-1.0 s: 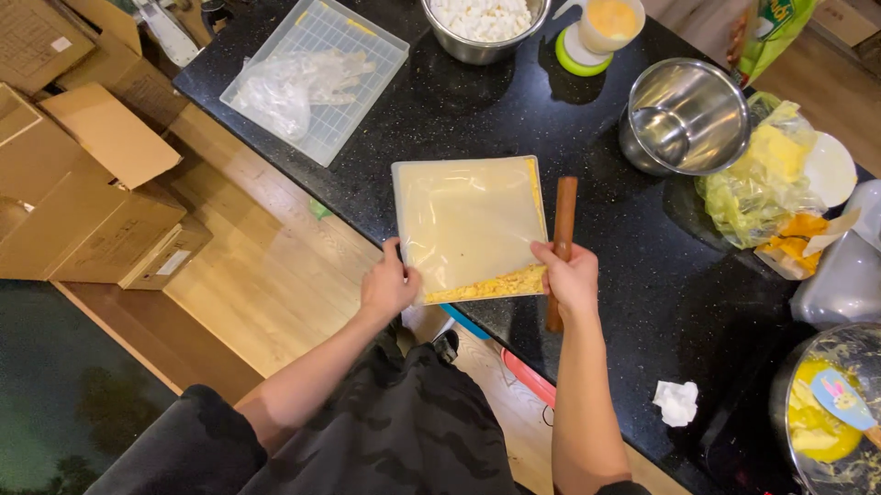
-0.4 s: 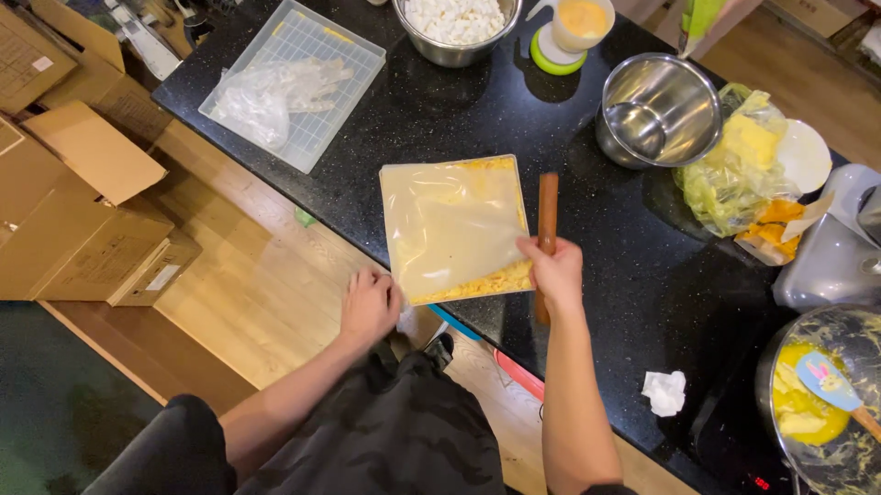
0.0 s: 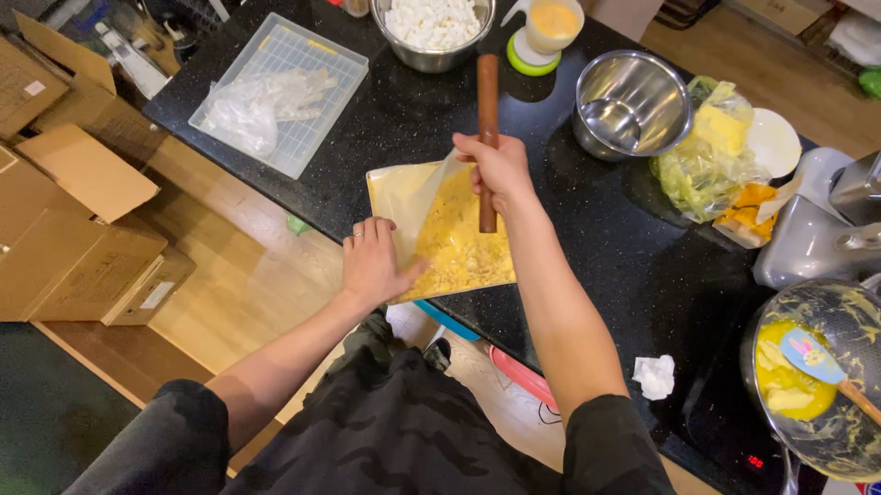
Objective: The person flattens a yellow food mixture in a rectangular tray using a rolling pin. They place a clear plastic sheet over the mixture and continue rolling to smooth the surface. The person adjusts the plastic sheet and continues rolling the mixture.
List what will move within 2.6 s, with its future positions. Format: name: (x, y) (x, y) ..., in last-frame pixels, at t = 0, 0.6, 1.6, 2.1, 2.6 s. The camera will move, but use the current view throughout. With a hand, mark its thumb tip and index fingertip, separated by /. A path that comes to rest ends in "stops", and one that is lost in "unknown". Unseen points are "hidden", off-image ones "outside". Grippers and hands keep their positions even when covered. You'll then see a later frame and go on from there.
wooden rolling pin: (487, 143) (551, 203) (436, 245) (439, 234) (438, 213)
translucent plastic sheet: (416, 203) (436, 192) (441, 227) stops
left hand: (416, 259)/(391, 231) (384, 248)/(400, 226) (445, 258)/(422, 224) (446, 232)/(423, 205) (449, 190)/(425, 164)
right hand: (456, 137)/(466, 146) (527, 200)/(535, 208) (438, 250)/(442, 217) (450, 238)/(464, 204) (439, 194)/(451, 161)

